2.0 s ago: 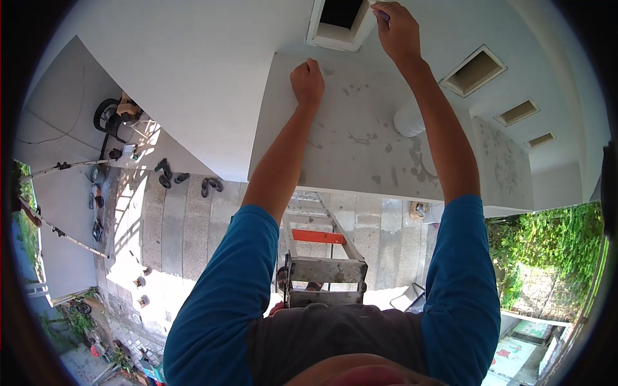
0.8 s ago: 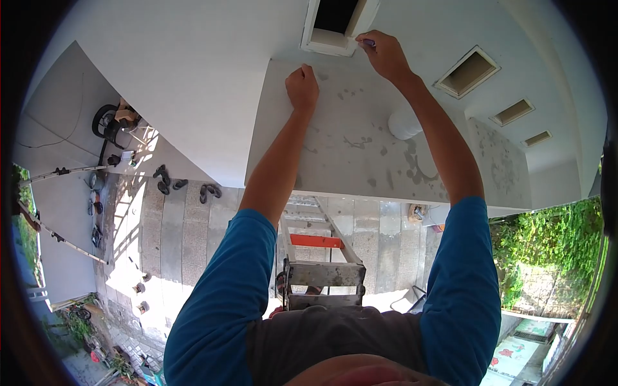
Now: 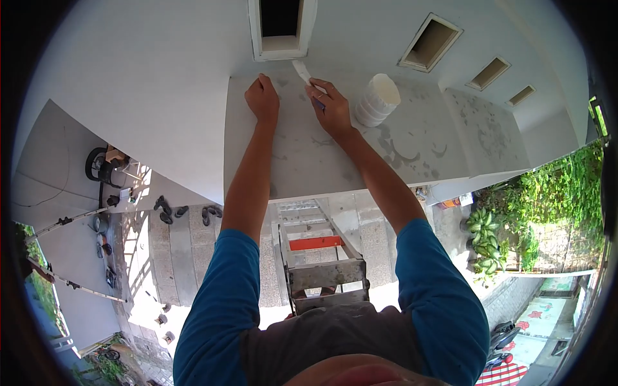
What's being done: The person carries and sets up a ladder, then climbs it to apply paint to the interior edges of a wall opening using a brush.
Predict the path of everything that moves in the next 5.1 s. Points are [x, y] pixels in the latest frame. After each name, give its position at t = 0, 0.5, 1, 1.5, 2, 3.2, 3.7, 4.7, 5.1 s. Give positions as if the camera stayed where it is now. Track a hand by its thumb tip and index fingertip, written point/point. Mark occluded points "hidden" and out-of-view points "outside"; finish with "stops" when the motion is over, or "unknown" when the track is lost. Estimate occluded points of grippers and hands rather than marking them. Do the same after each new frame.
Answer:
paintbrush with blue handle: [309, 84] [306, 81] [310, 84] [312, 85] [305, 75] [316, 58] [318, 63] [315, 60] [312, 53]
white plastic paint container: [377, 100] [377, 100] [378, 99] [393, 91] [385, 94] stops
left hand: [263, 74]/[267, 91] [367, 103]/[352, 65] [382, 113]/[370, 74] [395, 101]/[381, 67] [373, 91]/[357, 52] [297, 80]/[292, 75] stops
right hand: [310, 95]/[307, 88] [310, 101]/[308, 88] [311, 98]/[306, 89] [309, 98]/[306, 88] [313, 98]/[312, 89] [316, 61]/[316, 58] [319, 65]/[318, 62] [316, 66]/[312, 64] [312, 56]/[308, 53]

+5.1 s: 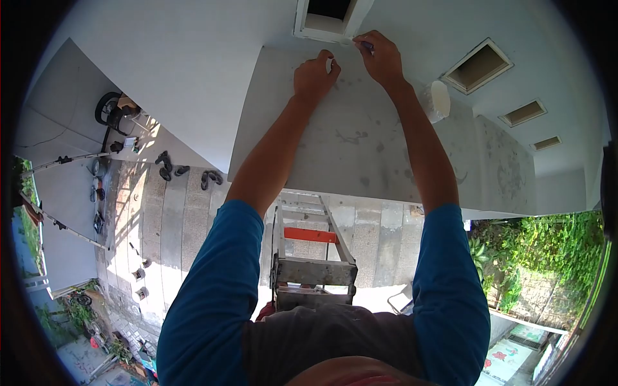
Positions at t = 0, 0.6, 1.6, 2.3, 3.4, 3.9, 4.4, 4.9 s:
paintbrush with blue handle: [359, 42] [358, 43] [379, 11] [385, 10] [376, 18] [390, 1] [361, 25] [342, 49]
right hand: [359, 45]/[356, 41] [360, 44]/[356, 41] [382, 12]/[378, 8] [381, 8]/[383, 6] [378, 23]/[372, 17] [382, 4]/outside [358, 29]/[355, 26] [347, 56]/[341, 52]

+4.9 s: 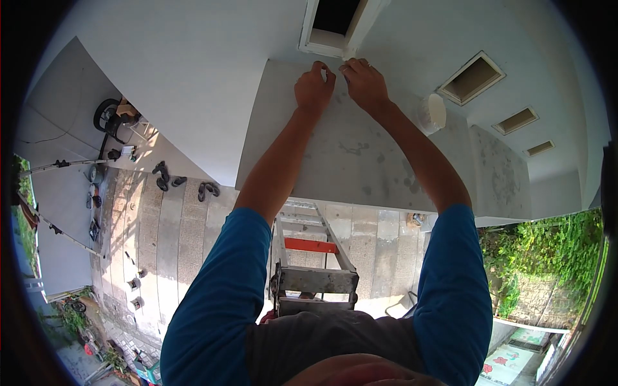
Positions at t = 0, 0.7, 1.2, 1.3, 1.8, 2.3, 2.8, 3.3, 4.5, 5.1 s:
paintbrush with blue handle: [346, 64] [348, 69] [325, 56] [329, 56] [333, 62] [315, 55] [316, 38] [349, 15] [329, 11] [317, 38]
left hand: [330, 72]/[324, 70] [327, 71]/[322, 69] [278, 60]/[276, 61] [282, 60]/[279, 61] [281, 60]/[278, 61] [276, 60]/[274, 61] stops
right hand: [350, 71]/[344, 67] [351, 76]/[345, 71] [324, 56]/[326, 54] [326, 56]/[328, 54] [334, 62]/[335, 60] [315, 55]/[314, 53] [316, 46]/[313, 43] [340, 11]/[338, 7] [325, 15]/[323, 11] [317, 41]/[315, 38]

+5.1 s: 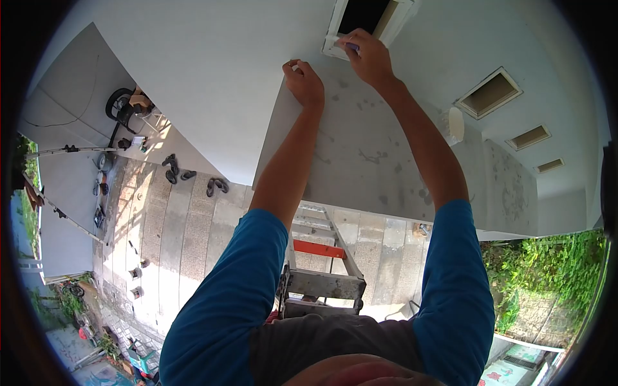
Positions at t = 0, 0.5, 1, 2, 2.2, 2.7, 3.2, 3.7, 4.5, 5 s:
paintbrush with blue handle: [344, 42] [349, 47] [375, 7] [415, 25] [380, 11] [424, 27] [363, 10] [404, 27] [386, 11] [387, 12]
right hand: [344, 46]/[341, 42] [346, 48]/[344, 45] [369, 5]/[369, 3] [412, 20]/[414, 18] [379, 5]/[380, 2] [419, 20]/[419, 17] [360, 5]/[361, 2] [400, 23]/[398, 18] [388, 8]/[388, 6] [386, 4]/[385, 3]

